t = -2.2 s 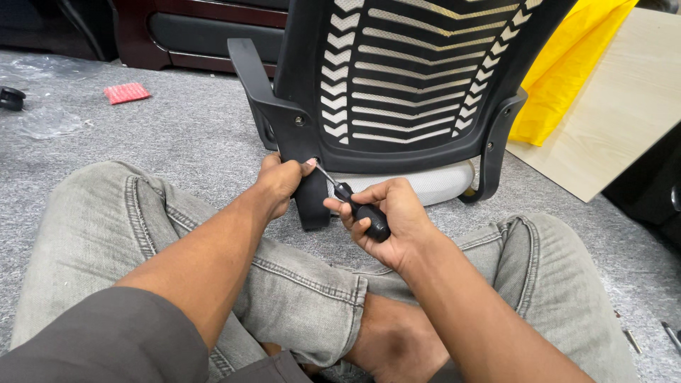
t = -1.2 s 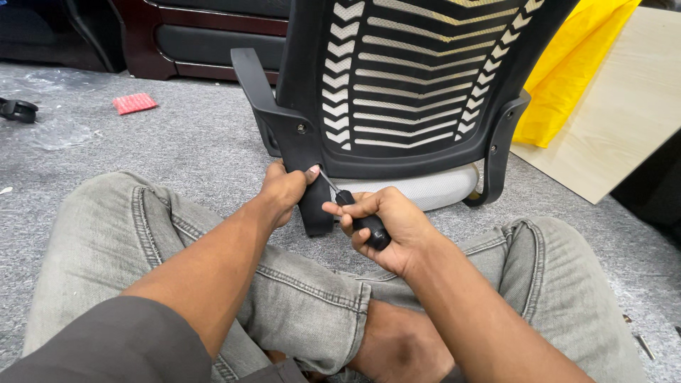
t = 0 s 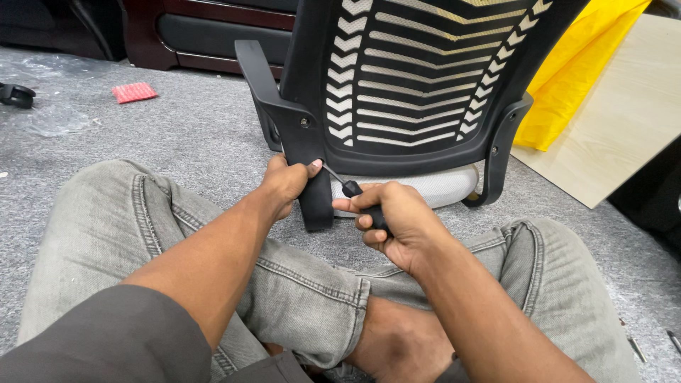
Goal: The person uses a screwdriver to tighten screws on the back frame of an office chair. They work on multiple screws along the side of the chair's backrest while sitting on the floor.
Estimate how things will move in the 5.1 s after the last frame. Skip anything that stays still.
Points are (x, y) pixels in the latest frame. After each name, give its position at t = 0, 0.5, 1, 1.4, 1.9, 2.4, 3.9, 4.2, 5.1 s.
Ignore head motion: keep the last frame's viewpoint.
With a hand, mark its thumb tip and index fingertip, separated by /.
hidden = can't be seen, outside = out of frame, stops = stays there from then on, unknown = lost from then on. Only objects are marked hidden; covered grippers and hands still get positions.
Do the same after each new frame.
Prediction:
right hand: (361, 202)/(352, 198) (344, 211)/(348, 186) (358, 200)/(348, 185) (353, 221)/(338, 181) (376, 187)/(359, 184) (352, 220)/(342, 181) (376, 189)/(362, 192) (378, 188)/(356, 191) (369, 186)/(351, 191)

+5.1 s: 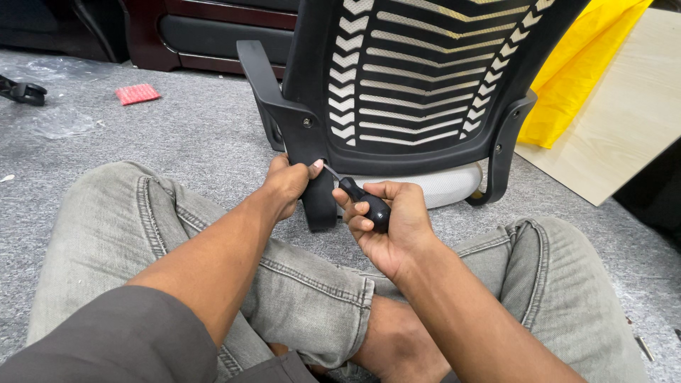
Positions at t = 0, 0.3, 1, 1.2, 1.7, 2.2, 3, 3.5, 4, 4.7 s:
black-handled screwdriver: (356, 194) (358, 191) (358, 190) (355, 191) (342, 192) (343, 197) (356, 190) (355, 192) (346, 201) (352, 195)
right hand: (371, 187)/(353, 191) (372, 183)/(348, 187) (375, 184)/(357, 188) (368, 183)/(352, 187) (347, 212)/(351, 220) (349, 195)/(340, 202) (366, 181)/(350, 185) (365, 184)/(354, 188) (352, 221)/(345, 191) (363, 194)/(345, 196)

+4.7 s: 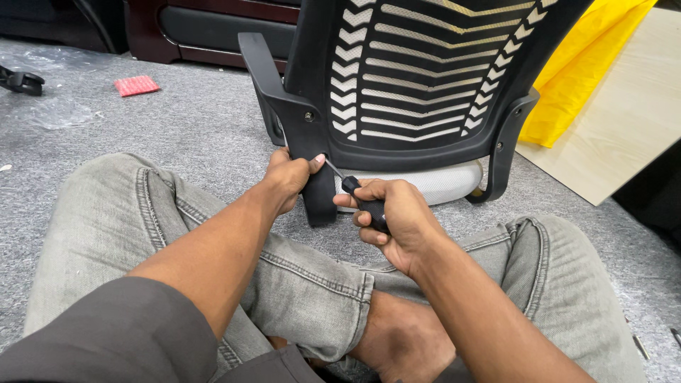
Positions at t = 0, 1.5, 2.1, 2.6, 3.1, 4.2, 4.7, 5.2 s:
right hand: (365, 190)/(347, 192) (350, 216)/(349, 197) (375, 194)/(361, 186) (362, 216)/(356, 172) (363, 197)/(350, 194) (371, 193)/(362, 190) (354, 220)/(349, 211) (374, 190)/(359, 180)

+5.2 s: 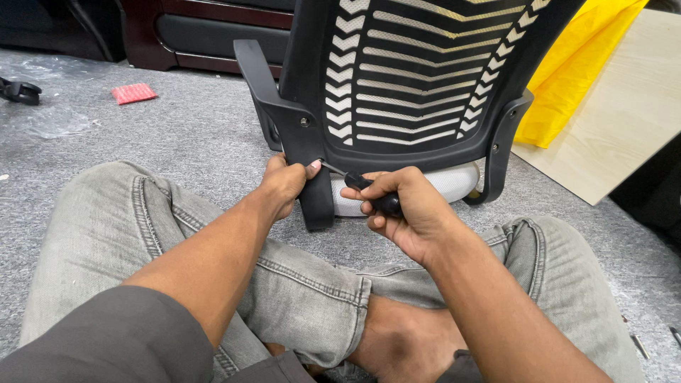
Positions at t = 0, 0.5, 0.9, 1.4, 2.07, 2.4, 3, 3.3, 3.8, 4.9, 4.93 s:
black-handled screwdriver: (361, 185) (347, 192) (347, 188) (355, 187) (353, 191) (357, 197) (358, 187) (357, 188) (353, 195) (349, 191) (349, 191)
right hand: (369, 191)/(355, 182) (351, 217)/(347, 188) (349, 207)/(348, 175) (356, 196)/(348, 202) (354, 213)/(349, 191) (359, 196)/(349, 190) (367, 210)/(354, 173) (363, 201)/(359, 182) (359, 222)/(348, 184) (357, 203)/(355, 220) (358, 209)/(358, 224)

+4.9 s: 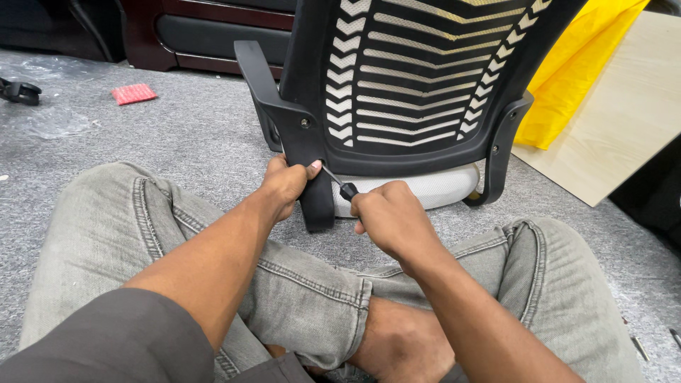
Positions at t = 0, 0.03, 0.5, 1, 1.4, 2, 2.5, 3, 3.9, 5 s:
right hand: (357, 204)/(355, 220) (358, 210)/(358, 224) (358, 226)/(352, 187) (368, 202)/(362, 208) (366, 202)/(360, 206) (348, 197)/(345, 201) (350, 220)/(344, 191) (365, 198)/(357, 180) (360, 204)/(363, 183) (358, 211)/(361, 193)

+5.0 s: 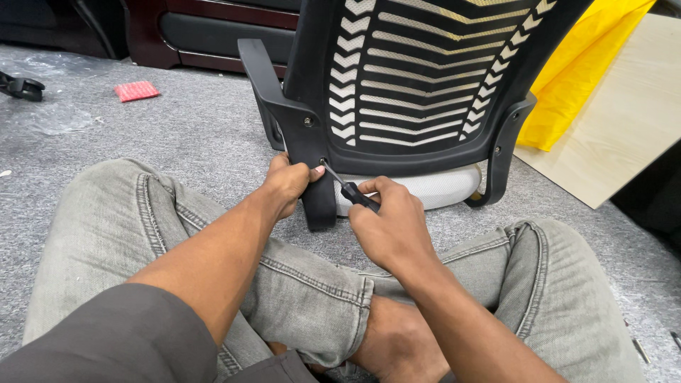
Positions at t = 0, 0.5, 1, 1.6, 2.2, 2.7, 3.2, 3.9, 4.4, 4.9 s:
right hand: (359, 210)/(362, 193) (364, 224)/(353, 185) (357, 213)/(359, 189) (356, 210)/(359, 187) (350, 209)/(352, 200) (357, 224)/(353, 201) (352, 214)/(348, 216) (334, 232)/(344, 188) (344, 213)/(358, 197) (353, 210)/(361, 197)

